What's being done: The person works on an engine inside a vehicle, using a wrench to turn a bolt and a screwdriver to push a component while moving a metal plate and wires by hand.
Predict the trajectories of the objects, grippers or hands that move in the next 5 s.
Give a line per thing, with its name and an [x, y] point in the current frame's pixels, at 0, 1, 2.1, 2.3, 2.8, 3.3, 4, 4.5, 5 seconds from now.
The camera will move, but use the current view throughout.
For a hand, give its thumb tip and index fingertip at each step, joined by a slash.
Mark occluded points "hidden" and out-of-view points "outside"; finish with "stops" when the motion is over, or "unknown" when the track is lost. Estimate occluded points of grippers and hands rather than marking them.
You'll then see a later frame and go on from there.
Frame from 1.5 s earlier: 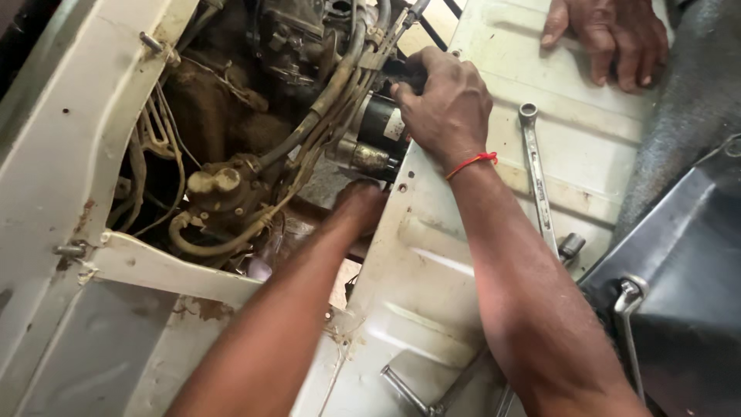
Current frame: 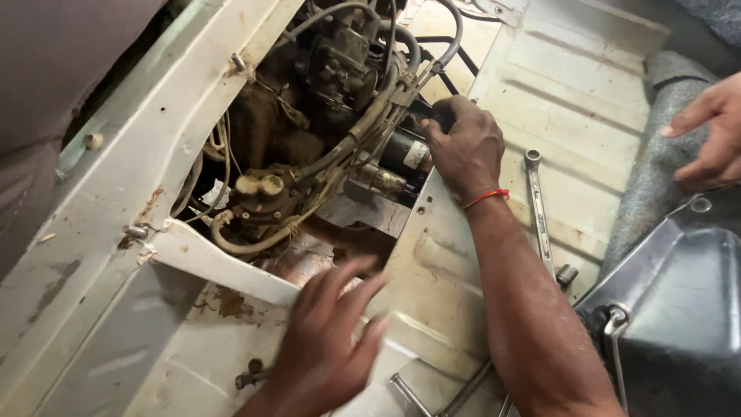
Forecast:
long double-ended ring wrench: [618, 380] [618, 380] [613, 366] [518, 338] [496, 197] [478, 72] [473, 81] [421, 141] [397, 169]
left hand: [377, 321]/[375, 280] [445, 248]/[411, 207] [439, 258]/[406, 223] [439, 258]/[402, 221] [441, 261]/[407, 226] [438, 257]/[406, 230] [426, 206]/[405, 198] [408, 173]/[411, 178] [394, 180]/[390, 159]
right hand: [424, 118]/[435, 113] [546, 167]/[542, 166] [636, 396]/[623, 365] [515, 357]/[497, 324] [464, 221]/[454, 218] [469, 56]/[454, 73] [478, 56]/[465, 47] [448, 66]/[432, 63] [435, 99]/[411, 98]

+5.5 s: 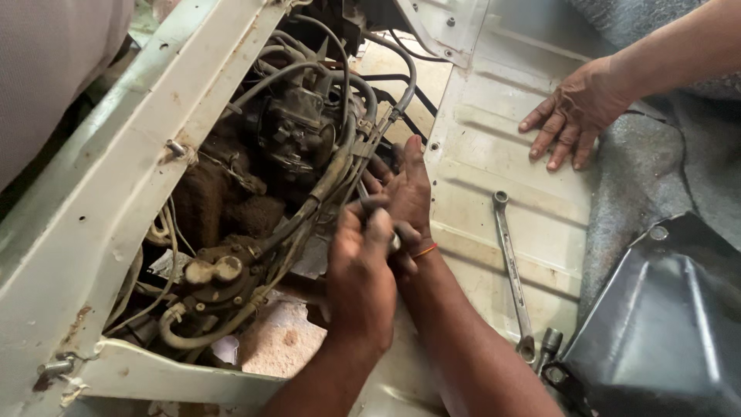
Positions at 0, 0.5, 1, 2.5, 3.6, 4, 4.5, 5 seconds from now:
long double-ended ring wrench: [368, 205] [342, 234] [348, 238] [374, 214] [349, 235] [357, 229] [350, 230] [342, 240]
left hand: [375, 217]/[385, 209] [335, 265]/[351, 272] [353, 276]/[350, 282] [381, 197]/[406, 226] [356, 273]/[346, 277] [380, 236]/[378, 249] [360, 239]/[368, 261] [342, 282]/[331, 281]
right hand: [417, 146]/[396, 153] [392, 144]/[373, 140] [380, 145]/[372, 137] [415, 145]/[407, 146] [385, 142]/[396, 134] [409, 140]/[388, 134] [397, 136]/[352, 136] [392, 140]/[387, 125]

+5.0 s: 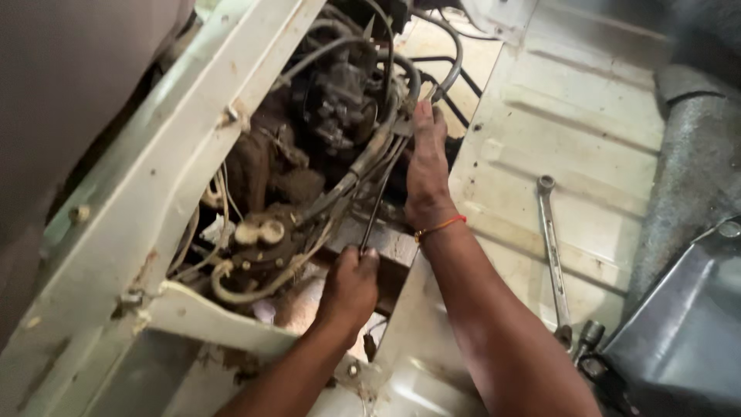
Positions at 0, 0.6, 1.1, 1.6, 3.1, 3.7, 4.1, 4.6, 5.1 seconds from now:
long double-ended ring wrench: [375, 213] [386, 202] [389, 202] [384, 215] [388, 200] [394, 193] [383, 209] [390, 196] [389, 207]
left hand: [373, 254]/[362, 253] [404, 222]/[399, 251] [403, 226]/[406, 254] [384, 256]/[380, 263] [403, 220]/[396, 245] [407, 220]/[392, 201] [385, 259]/[378, 257] [398, 227]/[393, 245] [394, 246]/[385, 264]
right hand: [430, 112]/[426, 99] [436, 111]/[428, 103] [425, 106]/[410, 98] [436, 109]/[443, 112] [439, 105]/[424, 102] [443, 102]/[402, 112] [424, 107]/[419, 104] [442, 100]/[409, 102] [433, 108]/[428, 109]

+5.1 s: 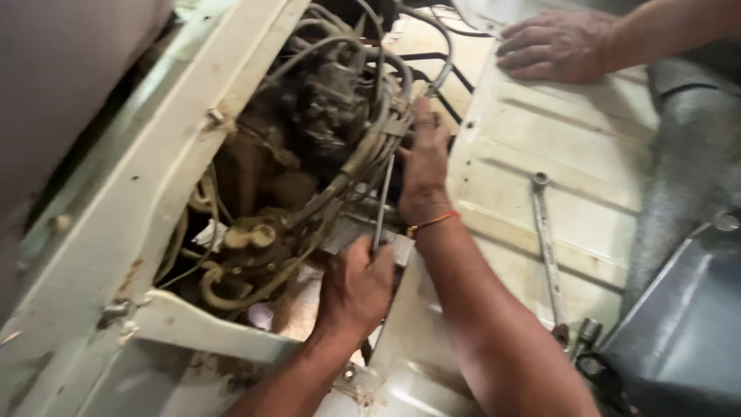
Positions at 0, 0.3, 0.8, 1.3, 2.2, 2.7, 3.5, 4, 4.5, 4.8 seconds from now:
long double-ended ring wrench: [382, 206] [381, 206] [376, 200] [381, 206] [389, 201] [383, 209] [379, 214] [389, 194] [368, 215] [369, 208]
left hand: [388, 246]/[380, 264] [388, 233]/[384, 251] [385, 224]/[378, 251] [374, 256]/[372, 260] [393, 225]/[383, 254] [383, 246]/[377, 269] [373, 259]/[365, 261] [403, 208]/[398, 240] [376, 255]/[357, 262] [373, 255]/[361, 265]
right hand: [425, 104]/[421, 105] [430, 102]/[410, 93] [426, 101]/[411, 103] [415, 105]/[428, 111] [428, 104]/[418, 105] [423, 105]/[406, 102] [426, 108]/[419, 105] [427, 101]/[403, 100] [420, 94]/[410, 96] [422, 102]/[423, 108]

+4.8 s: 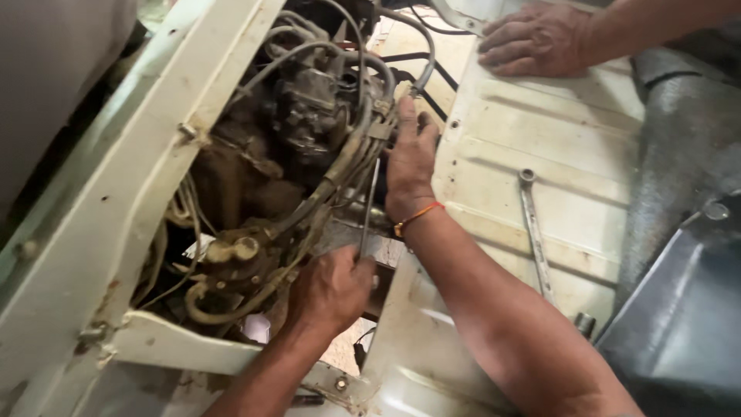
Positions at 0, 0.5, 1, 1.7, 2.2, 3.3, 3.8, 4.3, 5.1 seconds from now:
long double-ended ring wrench: [369, 208] [369, 210] [383, 192] [389, 191] [386, 199] [371, 208] [393, 198] [386, 197] [394, 195]
left hand: [373, 255]/[362, 265] [382, 254]/[366, 264] [393, 214]/[377, 246] [395, 210]/[386, 235] [394, 229]/[376, 250] [369, 253]/[354, 263] [397, 235]/[378, 251] [393, 219]/[380, 243] [400, 221]/[387, 250]
right hand: [420, 102]/[421, 107] [431, 98]/[416, 99] [421, 97]/[395, 99] [428, 95]/[406, 98] stops

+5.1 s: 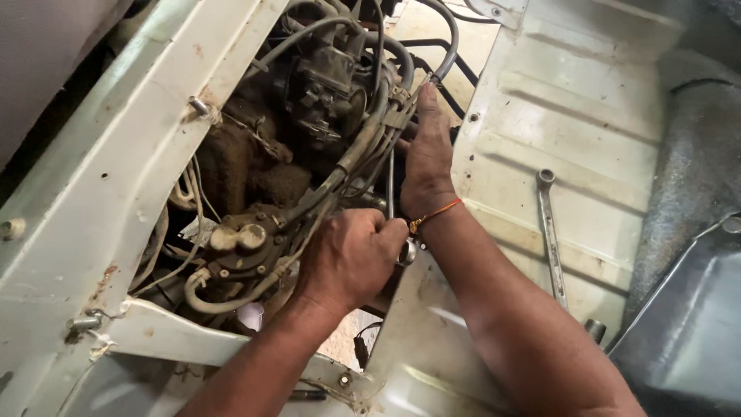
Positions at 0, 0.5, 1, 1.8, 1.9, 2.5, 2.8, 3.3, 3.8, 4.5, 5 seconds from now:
long double-ended ring wrench: [390, 192] [388, 204] [388, 190] [394, 189] [374, 202] [388, 187] [376, 201] [391, 191] [380, 201] [369, 205] [392, 188]
left hand: [397, 220]/[382, 251] [381, 259]/[363, 266] [398, 223]/[381, 253] [402, 228]/[392, 248] [383, 253]/[367, 263] [395, 220]/[386, 246] [376, 248]/[362, 263] [404, 217]/[393, 254] [378, 254]/[361, 264] [365, 257]/[349, 266] [404, 216]/[374, 248]
right hand: [426, 89]/[408, 90] [432, 94]/[423, 95] [425, 88]/[403, 91] [425, 88]/[401, 93] [428, 89]/[409, 92] [428, 87]/[406, 91] [426, 91]/[411, 96] [433, 84]/[410, 92] [433, 93]/[421, 96] [424, 96]/[406, 99] [428, 92]/[406, 98]

